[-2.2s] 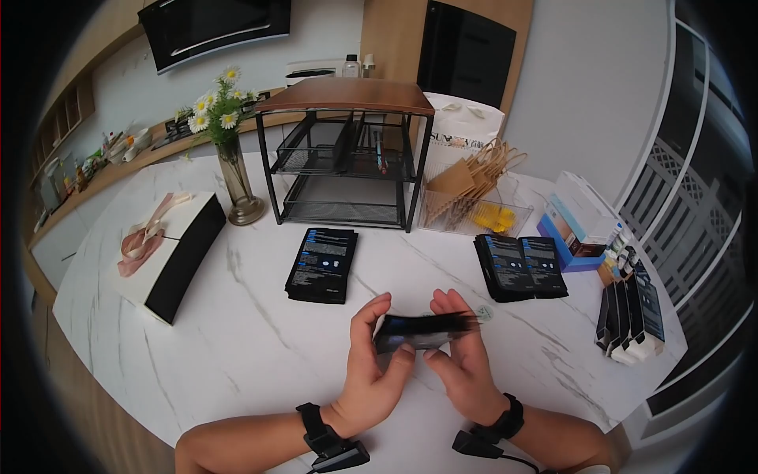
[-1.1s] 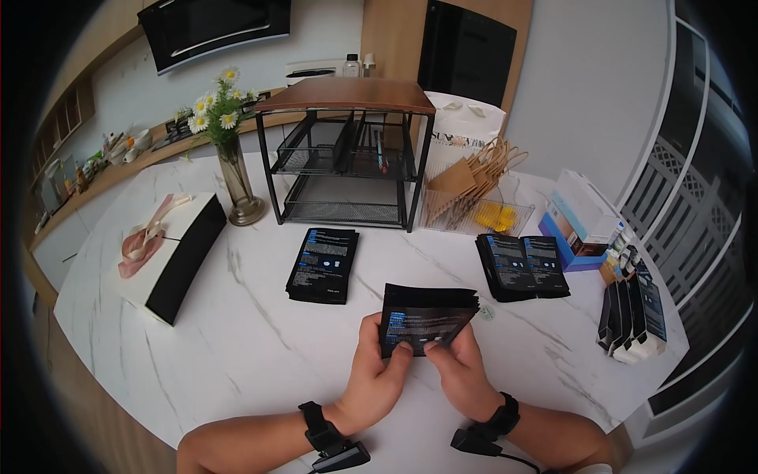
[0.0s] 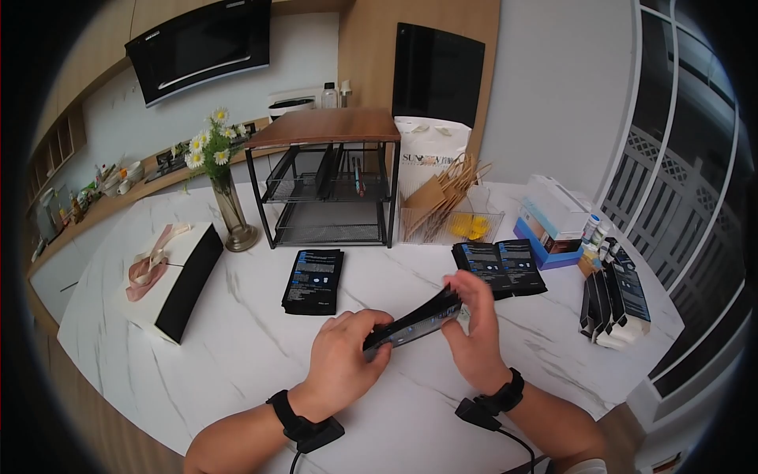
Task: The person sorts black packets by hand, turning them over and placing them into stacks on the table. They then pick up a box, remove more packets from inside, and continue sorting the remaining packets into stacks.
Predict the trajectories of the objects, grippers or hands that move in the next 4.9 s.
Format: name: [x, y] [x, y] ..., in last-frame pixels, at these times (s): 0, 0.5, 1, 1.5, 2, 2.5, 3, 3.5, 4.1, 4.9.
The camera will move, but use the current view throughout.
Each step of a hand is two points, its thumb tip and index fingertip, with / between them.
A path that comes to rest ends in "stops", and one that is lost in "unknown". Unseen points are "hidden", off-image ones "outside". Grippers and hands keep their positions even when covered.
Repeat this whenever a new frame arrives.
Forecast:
stack of black packets: [415, 322] [399, 335] [407, 337] stops
left hand: [384, 348]/[383, 323] [382, 349]/[371, 326] [385, 349]/[375, 328] [370, 326]/[372, 328] [355, 318]/[370, 330] [356, 316]/[371, 331] stops
right hand: [444, 319]/[457, 278] [427, 341]/[429, 323] [433, 342]/[434, 324] [432, 346]/[433, 325] stops

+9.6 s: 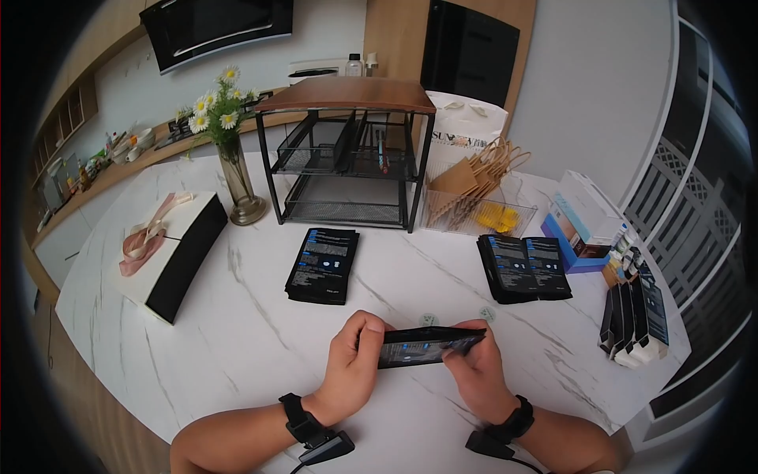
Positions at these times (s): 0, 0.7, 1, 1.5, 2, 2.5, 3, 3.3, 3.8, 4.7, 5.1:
stack of black packets: [426, 346] [425, 345] [426, 346] [427, 348] [425, 347] [431, 362] [436, 342] [432, 332] [433, 340] stops
left hand: [376, 320]/[389, 336] [374, 318]/[389, 337] [375, 319]/[389, 336] [377, 321]/[390, 336] [376, 320]/[389, 336] [431, 380]/[415, 322] [424, 366]/[426, 340] [413, 365]/[409, 337] stops
right hand: [445, 353]/[453, 331] [444, 352]/[454, 330] [443, 353]/[454, 330] [449, 350]/[454, 335] [449, 348]/[455, 334] [466, 355]/[467, 340] [445, 361]/[449, 314] [436, 360]/[433, 327] [434, 365]/[435, 328] [428, 367]/[433, 328] [425, 367]/[434, 332]

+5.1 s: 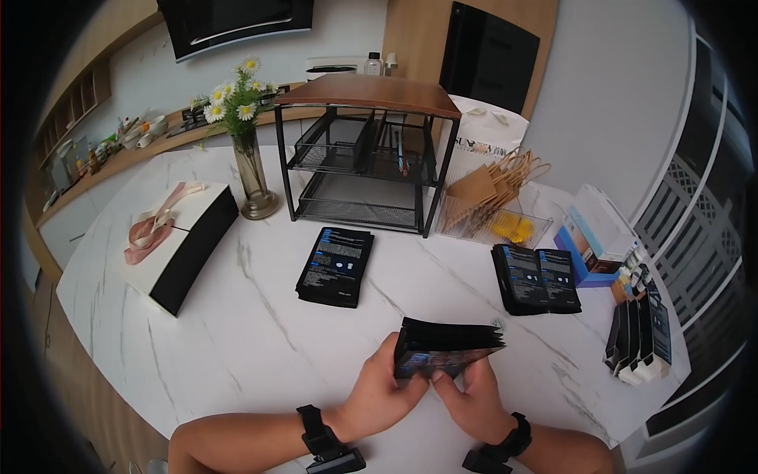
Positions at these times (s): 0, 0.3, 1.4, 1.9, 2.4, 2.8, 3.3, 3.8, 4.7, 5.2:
stack of black packets: [444, 348] [444, 348] [441, 354] [454, 360] stops
left hand: [425, 375]/[424, 340] [424, 375]/[424, 340] [413, 360]/[409, 338] [397, 338]/[412, 345] [398, 340]/[413, 354] [400, 343]/[416, 357] [401, 339]/[416, 355] [391, 337]/[412, 353] stops
right hand: [435, 376]/[446, 341] [435, 374]/[446, 342] [470, 368]/[475, 338] [471, 375]/[477, 343] stops

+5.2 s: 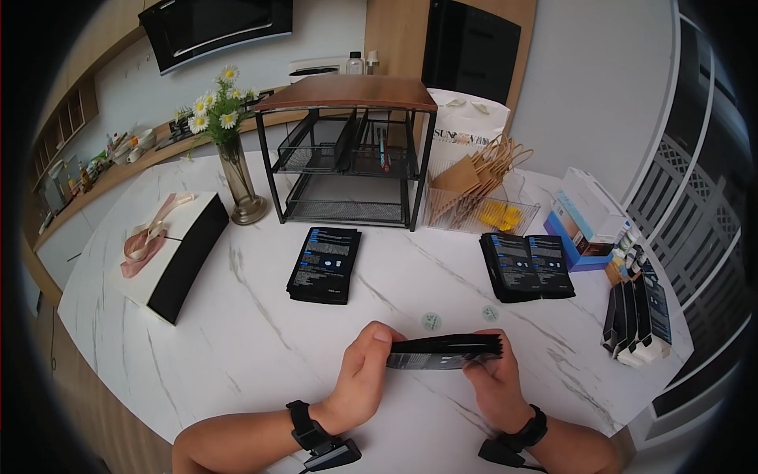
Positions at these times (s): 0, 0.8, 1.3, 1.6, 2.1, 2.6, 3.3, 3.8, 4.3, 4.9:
stack of black packets: [442, 352] [442, 352] [442, 352] [441, 352] [424, 360] [439, 340] [439, 351] [431, 365] [418, 344] [343, 341]
left hand: [380, 328]/[403, 347] [381, 327]/[403, 347] [381, 327]/[403, 346] [381, 327]/[403, 346] [385, 330]/[396, 347] [386, 328]/[383, 306] [424, 373]/[416, 343] [429, 373]/[441, 354] [417, 361]/[431, 358] [337, 356]/[357, 341]
right hand: [464, 367]/[470, 338] [464, 366]/[470, 339] [463, 366]/[470, 339] [464, 366]/[470, 339] [448, 378]/[453, 320] [457, 353]/[455, 325] [440, 372]/[449, 333] [441, 380]/[440, 353] [424, 363]/[440, 347] [462, 338]/[466, 334]

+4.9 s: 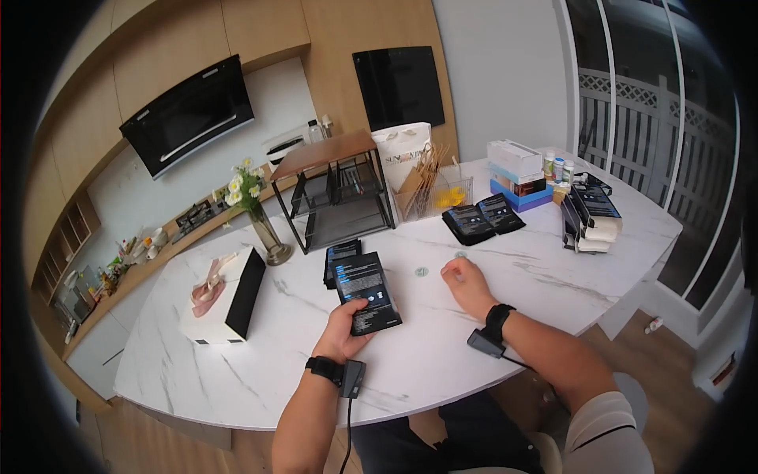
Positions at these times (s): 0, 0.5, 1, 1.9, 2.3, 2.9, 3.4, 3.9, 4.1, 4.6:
stack of black packets: [366, 293] [373, 297] [388, 299] [401, 288] [408, 290] [329, 281] [341, 281] [349, 282] [355, 284] [383, 280]
small bunch of black packets: hidden hidden hidden hidden [422, 257] [404, 277] [399, 270] [394, 261] [395, 262] [393, 236]
left hand: [364, 300]/[376, 293] [375, 307]/[380, 297] [376, 303]/[394, 298] [410, 299]/[412, 293] [416, 298]/[416, 290] [326, 279]/[335, 274] [339, 282]/[348, 277] [348, 282]/[357, 279] [354, 285]/[361, 280] [377, 279]/[387, 280]
right hand: [442, 272]/[447, 271] [440, 271]/[446, 273] [402, 306]/[409, 288] [413, 293]/[402, 286] [418, 271]/[411, 281] [426, 284]/[437, 274] [420, 304]/[412, 276] [411, 285]/[403, 266] [412, 286]/[404, 271] [410, 281]/[417, 285]

